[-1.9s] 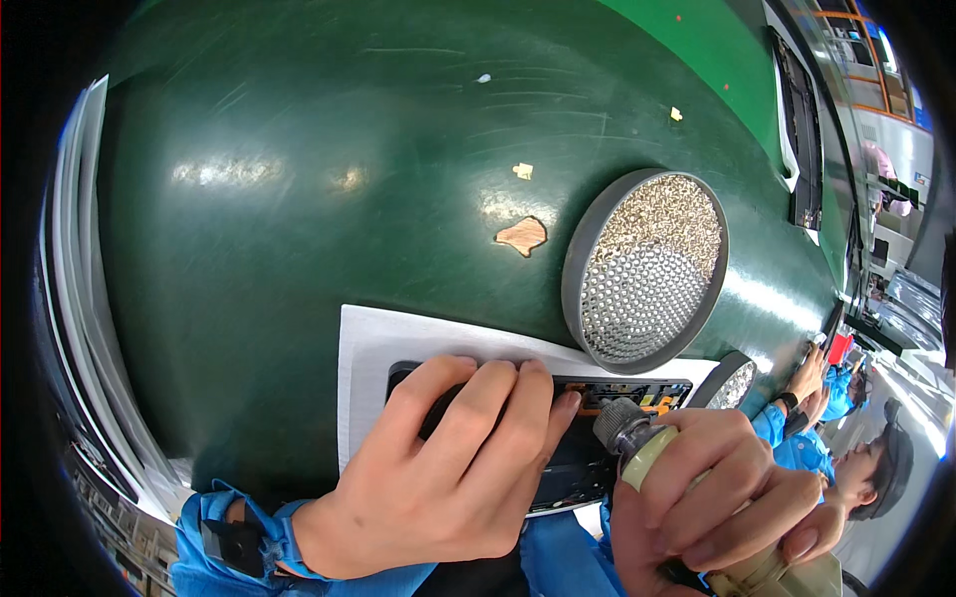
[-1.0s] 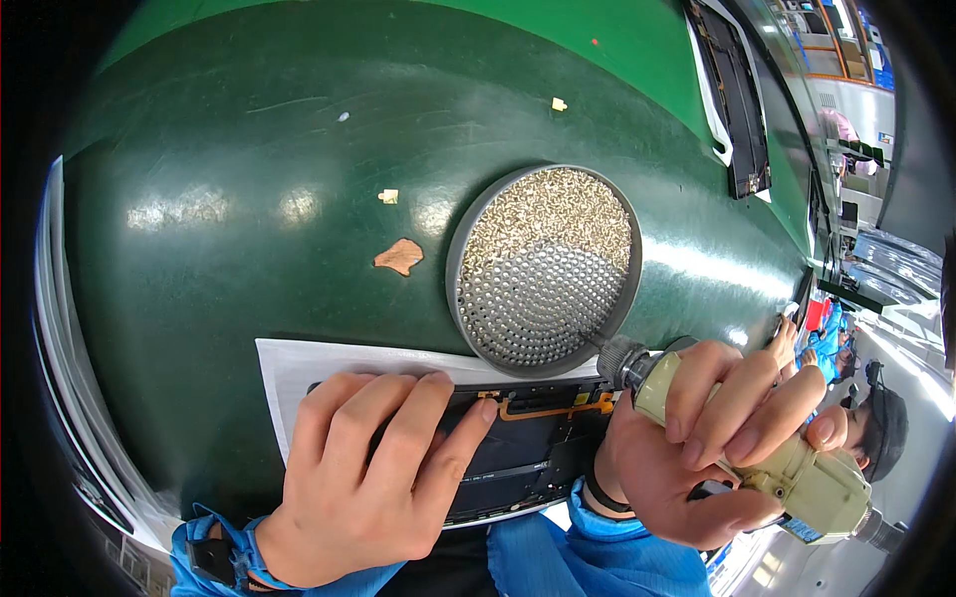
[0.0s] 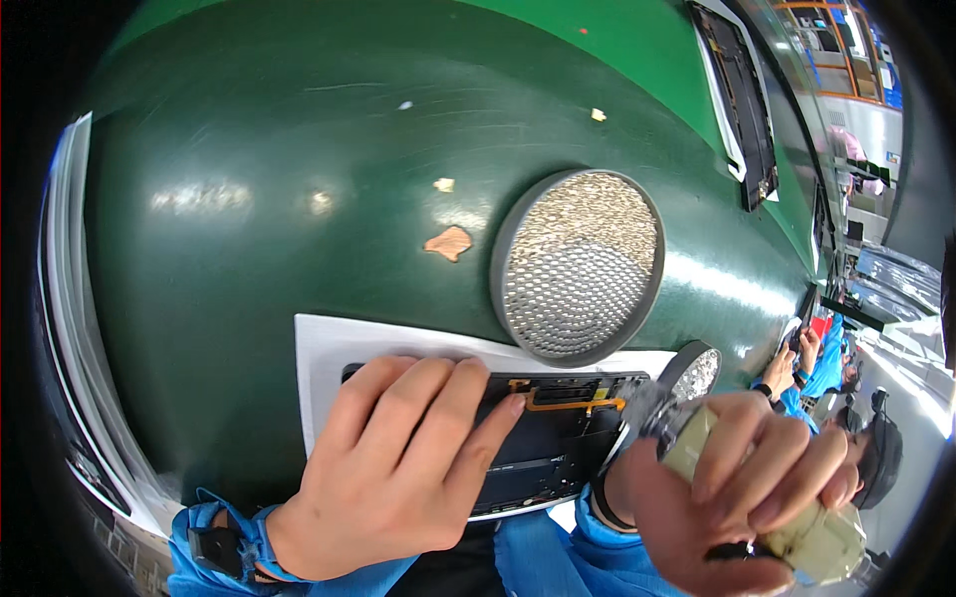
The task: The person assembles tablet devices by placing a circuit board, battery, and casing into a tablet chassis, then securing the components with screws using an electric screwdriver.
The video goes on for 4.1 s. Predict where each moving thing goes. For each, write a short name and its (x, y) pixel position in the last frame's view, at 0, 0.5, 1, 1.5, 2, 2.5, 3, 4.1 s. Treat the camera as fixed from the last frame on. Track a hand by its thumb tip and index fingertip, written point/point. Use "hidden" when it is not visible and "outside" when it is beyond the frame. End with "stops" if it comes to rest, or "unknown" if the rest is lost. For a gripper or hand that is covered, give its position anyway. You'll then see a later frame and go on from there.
pale green electric screwdriver: (754, 493) (673, 511) (653, 538) (792, 503) (819, 484) stops
black tablet chassis with white sheet: (500, 437) (500, 437) (500, 437) (492, 447) (463, 437) outside hidden hidden
black tablet chassis with white sheet: (741, 104) (741, 104) (741, 104) (741, 104) (741, 104) (675, 72) (678, 48) (400, 510)
left hand: (467, 440)/(502, 402) (478, 436)/(495, 403) (478, 437)/(490, 405) (350, 469)/(287, 412) (316, 506)/(301, 454) unknown
right hand: outside/(853, 481) outside/(809, 511) outside/(759, 550) (752, 522)/(832, 453) (814, 199)/(855, 215) (730, 139)/(728, 156) (727, 101)/(723, 115) (597, 568)/(562, 547)

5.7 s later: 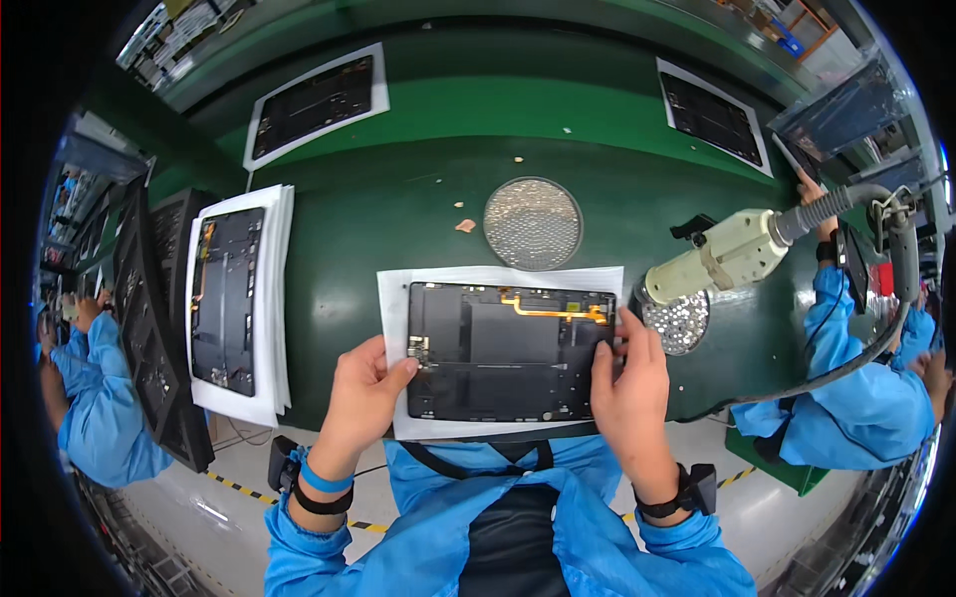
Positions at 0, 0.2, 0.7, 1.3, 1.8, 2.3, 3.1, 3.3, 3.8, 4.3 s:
pale green electric screwdriver: (720, 257) (720, 257) (720, 257) (718, 241) (693, 244) (686, 245) (613, 236) (609, 236) (606, 229) (598, 233)
black tablet chassis with white sheet: (508, 352) (513, 353) (510, 353) (534, 332) stops
left hand: (413, 363)/(419, 352) (392, 339)/(390, 316) (398, 345)/(400, 315) (456, 291)/(473, 269) (438, 301)/(459, 282) (447, 302)/(467, 280) (463, 318)/(485, 280) (487, 337)/(488, 290) (488, 336)/(509, 307) (496, 342)/(516, 305)
right hand: (609, 344)/(625, 314) (610, 369)/(622, 378) (613, 364)/(628, 358) (742, 258)/(782, 291) (722, 301)/(747, 249) (710, 297)/(742, 250) (631, 269)/(693, 247) (633, 305)/(680, 243) (654, 321)/(670, 186) (620, 298)/(649, 192)

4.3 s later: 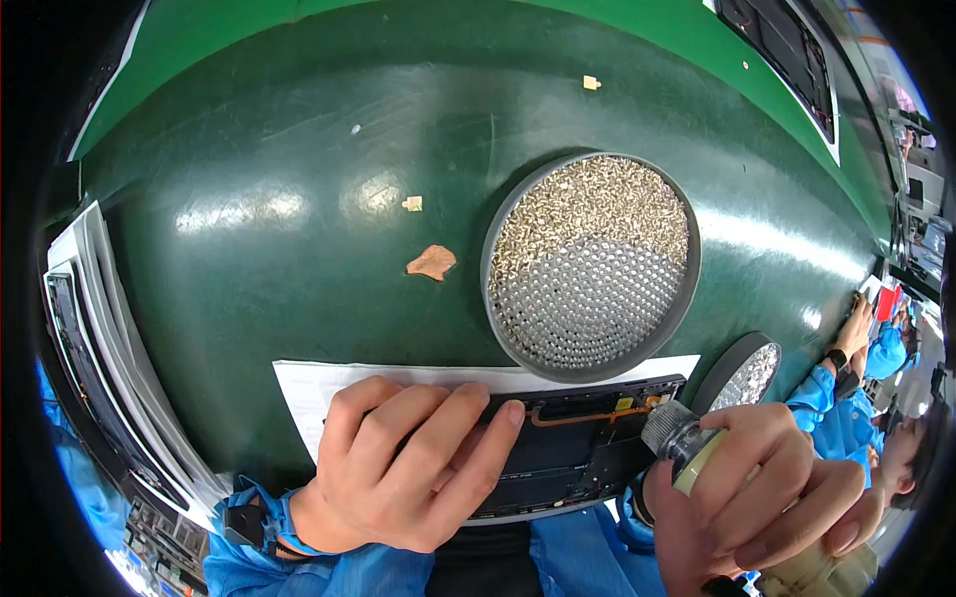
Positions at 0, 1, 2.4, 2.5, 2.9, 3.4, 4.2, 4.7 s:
pale green electric screwdriver: (769, 522) (774, 498) (728, 532) (733, 529) (729, 531) (833, 491) (769, 496) (734, 550)
left hand: (471, 449)/(511, 406) (471, 463)/(494, 413) (516, 452)/(553, 405) (528, 451)/(562, 404) (532, 448)/(563, 403) (572, 444)/(616, 395) (477, 465)/(516, 420) (540, 463)/(552, 440)

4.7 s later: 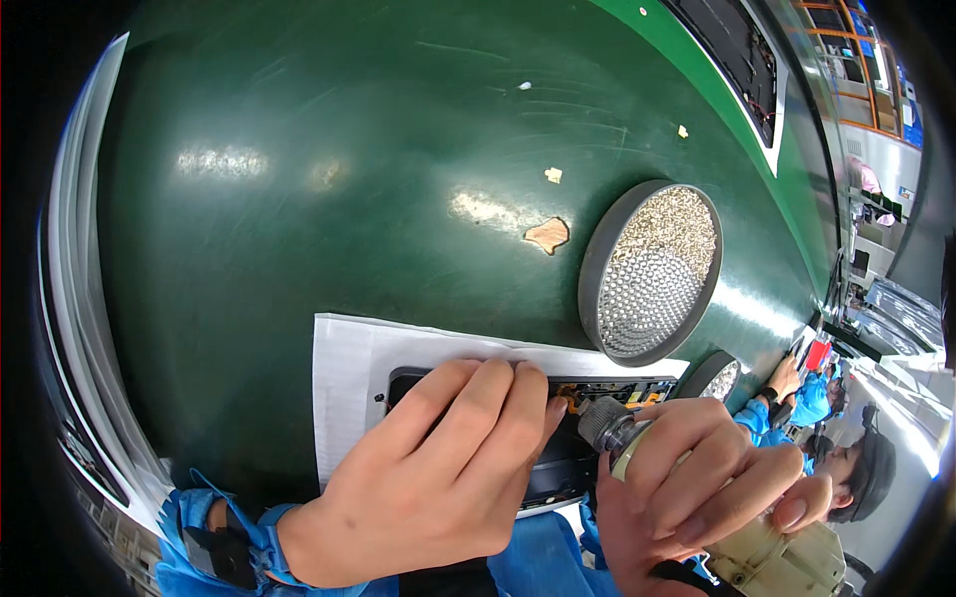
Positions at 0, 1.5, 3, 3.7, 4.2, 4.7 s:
pale green electric screwdriver: (717, 515) (861, 445) stops
black tablet chassis with white sheet: (538, 440) (482, 436) hidden hidden hidden hidden
black tablet chassis with white sheet: (732, 57) (732, 57) hidden outside outside (395, 403)
left hand: (517, 434)/(538, 403) (298, 438)/(287, 406) unknown
right hand: outside/(776, 507) (585, 425)/(600, 413) unknown

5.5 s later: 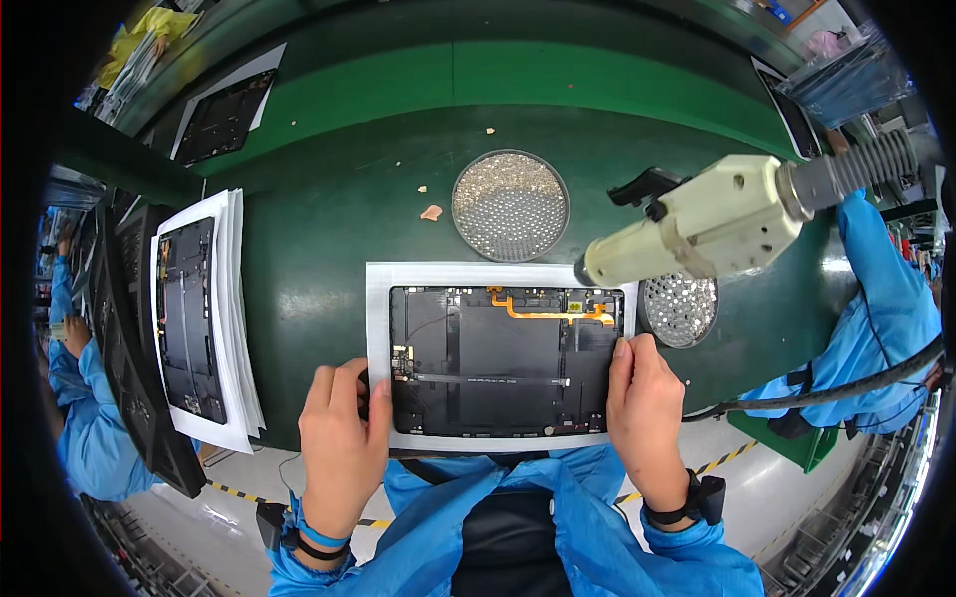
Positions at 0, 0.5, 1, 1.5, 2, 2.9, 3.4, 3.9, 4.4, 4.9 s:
pale green electric screwdriver: (702, 227) (702, 227) (785, 339) (782, 323) (774, 301) (780, 327) (728, 311) (785, 353) (765, 343) (731, 304)
black tablet chassis with white sheet: (505, 361) (508, 357) (524, 348) stops
left hand: (382, 384)/(372, 369) (396, 386)/(380, 391) (436, 306)/(449, 277) (422, 312)/(440, 282) (412, 314)/(434, 288) (450, 334)/(465, 290) (460, 342)/(475, 294) (577, 339)/(608, 298) (571, 364)/(607, 316) (498, 369)/(513, 317)
right hand: (621, 346)/(627, 359) (692, 255)/(768, 219) (758, 284)/(812, 280) (774, 321)/(803, 266) (760, 283)/(784, 234) (781, 320)/(804, 257) (694, 314)/(723, 229) (797, 362)/(824, 263) (753, 299)/(780, 270) (689, 299)/(724, 224)

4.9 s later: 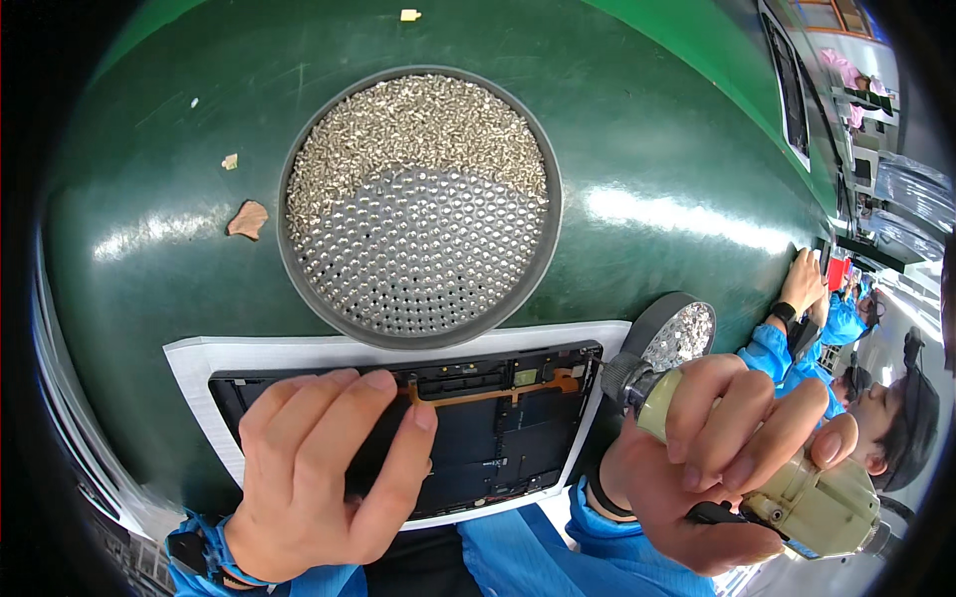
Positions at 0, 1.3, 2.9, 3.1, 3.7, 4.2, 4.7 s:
pale green electric screwdriver: (754, 463) (758, 503) (726, 524) (722, 508) (711, 529) (723, 546) (658, 584)
left hand: (397, 458)/(418, 410) (366, 418)/(395, 380) (396, 448)/(408, 399) (396, 451)/(417, 397) (397, 460)/(427, 408) (407, 469)/(438, 418) (432, 463)/(461, 416)
right hand: (739, 582)/(833, 439) outside/(888, 487) outside/(897, 506) outside/(897, 488) outside/(879, 532) unknown

